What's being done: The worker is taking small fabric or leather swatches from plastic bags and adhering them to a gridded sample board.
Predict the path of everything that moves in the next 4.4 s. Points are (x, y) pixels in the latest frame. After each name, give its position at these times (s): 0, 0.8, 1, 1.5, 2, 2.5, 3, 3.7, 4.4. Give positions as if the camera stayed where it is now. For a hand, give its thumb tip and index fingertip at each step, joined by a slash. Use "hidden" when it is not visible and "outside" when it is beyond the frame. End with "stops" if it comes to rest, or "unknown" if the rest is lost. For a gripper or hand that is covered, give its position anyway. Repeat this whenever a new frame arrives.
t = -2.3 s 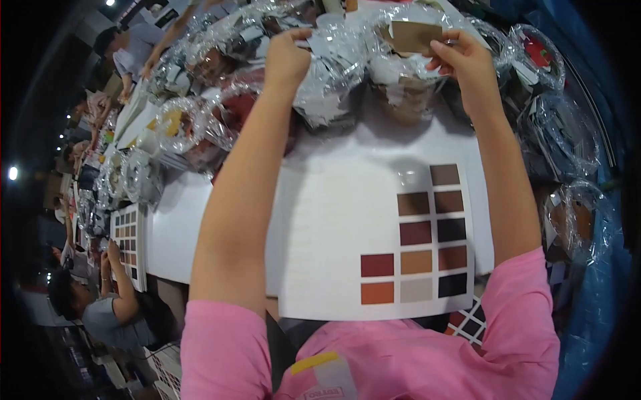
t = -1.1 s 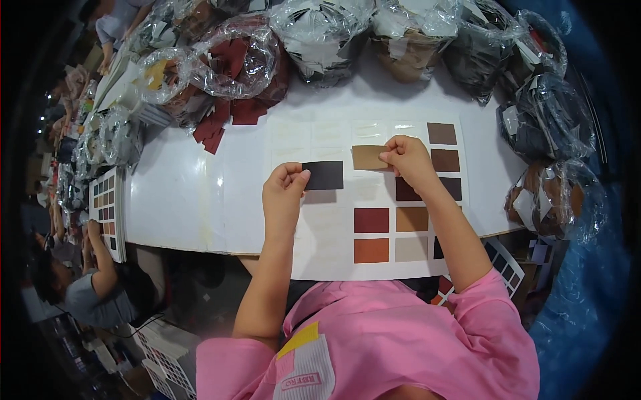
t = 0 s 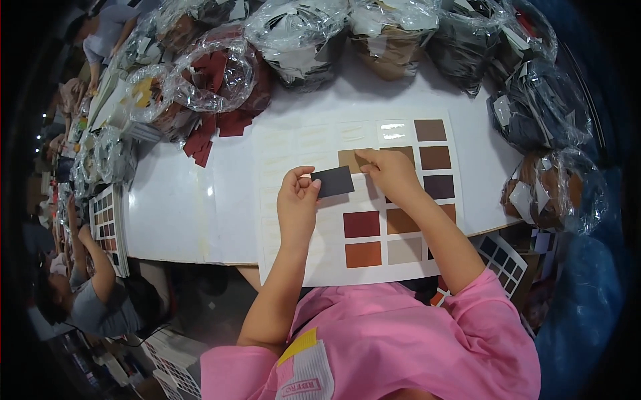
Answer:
charcoal swatch: (333, 181) (360, 192) stops
gray-green swatch: hidden hidden hidden hidden hidden hidden outside (415, 9) (368, 35)
left hand: (318, 181)/(316, 173) (346, 189)/(347, 178) (346, 190)/(348, 177) (347, 190)/(348, 177) (349, 195)/(349, 181) (366, 225)/(361, 201) (367, 216)/(363, 196) outside (374, 28)/(366, 20)
right hand: (365, 166)/(362, 150) (378, 194)/(389, 191) (377, 194)/(389, 190) unknown

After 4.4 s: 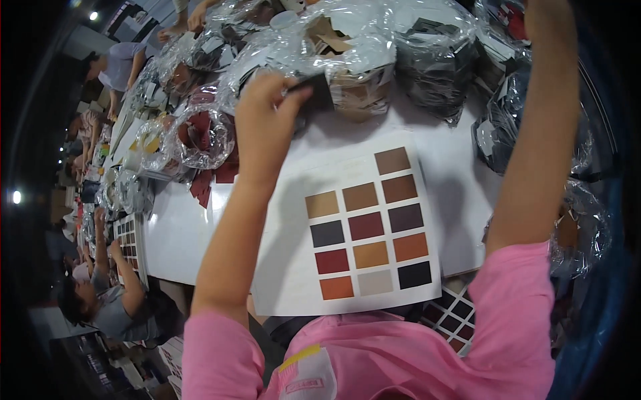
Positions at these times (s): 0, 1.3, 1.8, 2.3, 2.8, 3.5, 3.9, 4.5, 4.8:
gray-green swatch: (311, 94) (268, 179) (296, 176) (321, 180) stops
left hand: (311, 88)/(303, 82) (264, 186)/(263, 185) (288, 180)/(287, 179) (311, 179)/(308, 179) (312, 180)/(310, 178) (317, 187)/(309, 167) (339, 216)/(321, 185) (309, 224)/(297, 199) (323, 238)/(346, 213)

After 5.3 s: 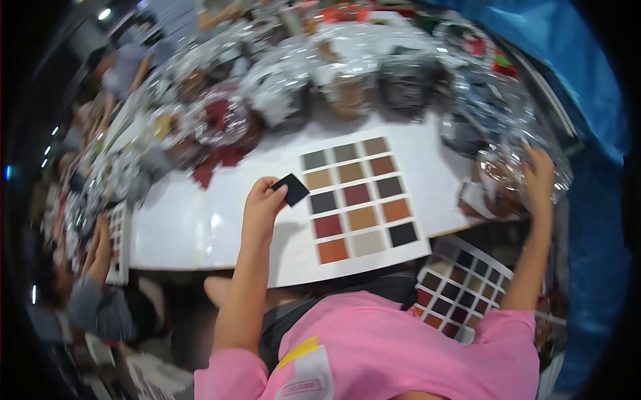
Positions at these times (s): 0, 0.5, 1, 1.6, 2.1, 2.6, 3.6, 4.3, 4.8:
navy blue swatch: (291, 189) (271, 187) (283, 172) (285, 172) (285, 172) (275, 170) stops
caramel brown swatch: hidden hidden hidden (526, 135) (358, 152) (288, 180) (287, 194) (281, 191) (281, 191)
left hand: (284, 187)/(280, 183) (267, 188)/(265, 176) (282, 171)/(282, 164) (282, 174)/(282, 165) (283, 171)/(282, 161) (261, 181)/(267, 164) (279, 220)/(278, 203) (310, 212)/(297, 186) (251, 239)/(241, 229)
right hand: (521, 164)/(521, 148) (529, 179)/(528, 170) (534, 180)/(533, 175) (542, 143)/(545, 132) (379, 150)/(377, 138) (305, 176)/(306, 175) (299, 189)/(301, 183) (331, 162)/(333, 156) (421, 198)/(426, 186)

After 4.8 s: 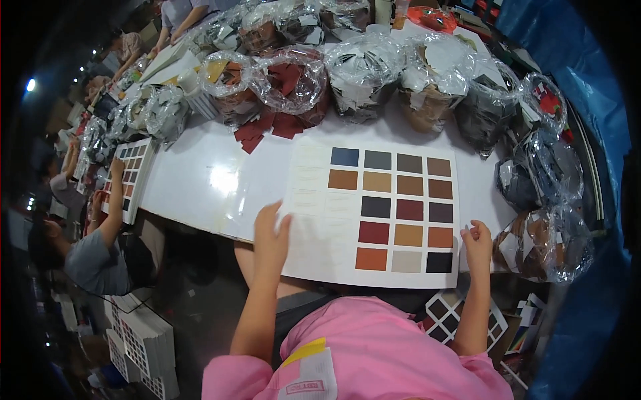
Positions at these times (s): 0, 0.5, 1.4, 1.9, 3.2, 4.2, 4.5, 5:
white gridded sample board: (374, 210) (353, 211) (209, 194) (194, 205) hidden hidden hidden hidden
white gridded sample board: hidden hidden hidden (281, 32) (328, 83) (347, 222) stops
left hand: (291, 220)/(282, 205) (253, 272)/(255, 260) (191, 200)/(178, 192) (332, 275)/(332, 251) (296, 229)/(302, 220) (232, 94)/(233, 89) (211, 74)/(209, 71) (220, 164)/(222, 161)
right hand: (463, 231)/(471, 221) (447, 237)/(444, 226) (271, 219)/(269, 215) (329, 258)/(320, 231) (461, 149)/(445, 126) (307, 115)/(299, 103) (295, 84)/(295, 79) (349, 156)/(349, 151)

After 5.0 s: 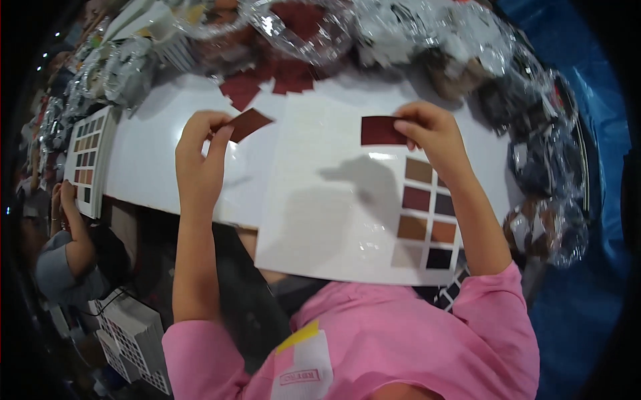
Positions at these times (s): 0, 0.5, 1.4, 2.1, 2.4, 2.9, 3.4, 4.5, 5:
burnt orange swatch: (248, 124) (284, 231) (272, 224) (353, 251) (374, 255) (377, 256) (376, 257) (381, 251) (381, 251)
dark red swatch: (384, 130) (377, 225) (372, 223) (375, 224) (381, 222) stops
left hand: (214, 130)/(217, 125) (263, 229)/(252, 215) (252, 223)/(244, 216) (333, 242)/(328, 223) (351, 248)/(352, 234) (359, 252)/(359, 240) (357, 253)/(358, 242) (410, 21)/(407, 11) (398, 2)/(394, 2)
right hand: (392, 124)/(391, 117) (385, 219)/(389, 218) (381, 219)/(386, 215) (387, 228)/(390, 216) (391, 238)/(394, 233) (381, 252)/(388, 244) (380, 252)/(390, 243) (469, 31)/(471, 26) (466, 35)/(463, 32)

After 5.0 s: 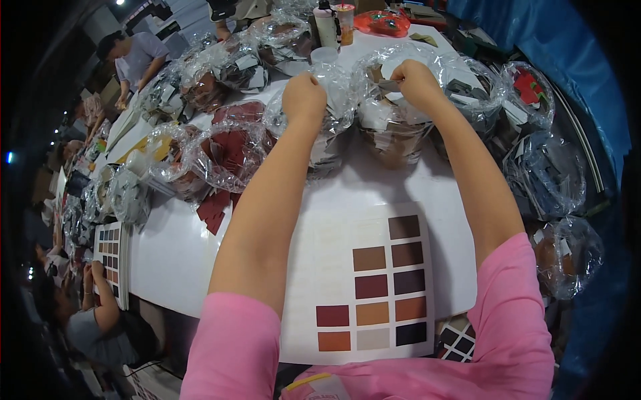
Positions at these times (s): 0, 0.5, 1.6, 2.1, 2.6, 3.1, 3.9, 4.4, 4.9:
charcoal swatch: hidden (299, 105) (337, 288) stops
tan swatch: hidden hidden (447, 133) (425, 179) (360, 233) (329, 262) stops
left hand: (317, 87)/(315, 87) (295, 91)/(293, 86) (330, 281)/(328, 278) (329, 281)/(328, 278) (355, 319)/(348, 286) (356, 325)/(346, 292) (353, 309)/(332, 280) (353, 301)/(336, 270) (351, 301)/(336, 267)
right hand: (398, 85)/(395, 83) (416, 91)/(407, 87) (466, 128)/(464, 118) (444, 171)/(441, 164) (382, 225)/(384, 220) (347, 257)/(351, 257) (346, 259)/(351, 249) (425, 197)/(430, 184) (496, 73)/(496, 68)

